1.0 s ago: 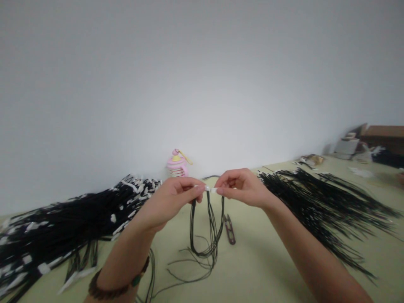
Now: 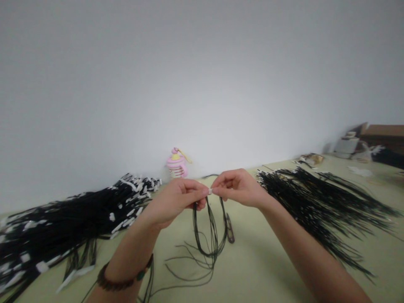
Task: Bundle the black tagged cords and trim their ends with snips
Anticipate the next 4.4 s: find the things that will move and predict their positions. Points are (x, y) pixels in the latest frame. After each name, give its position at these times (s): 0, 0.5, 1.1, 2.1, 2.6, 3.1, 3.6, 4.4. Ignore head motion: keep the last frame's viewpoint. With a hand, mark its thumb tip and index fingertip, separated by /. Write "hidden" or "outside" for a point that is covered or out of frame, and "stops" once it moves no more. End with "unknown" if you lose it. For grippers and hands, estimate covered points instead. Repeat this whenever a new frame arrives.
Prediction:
black cord bundle with white tags: (211, 229) (203, 222) (205, 221) (218, 226) (221, 224) (204, 212) (210, 229) (214, 234)
left hand: (211, 191)/(210, 199) (203, 181)/(198, 190) (195, 173)/(193, 182) (202, 177)/(199, 185) (197, 175)/(195, 182) (183, 169)/(180, 173) (201, 181)/(198, 189) (208, 186)/(209, 195)
right hand: (211, 196)/(213, 191) (214, 182)/(221, 179) (196, 202)/(197, 207) (207, 194)/(207, 201) (206, 193)/(207, 200) (219, 237)/(223, 236) (226, 203)/(221, 202) (217, 190)/(215, 186)

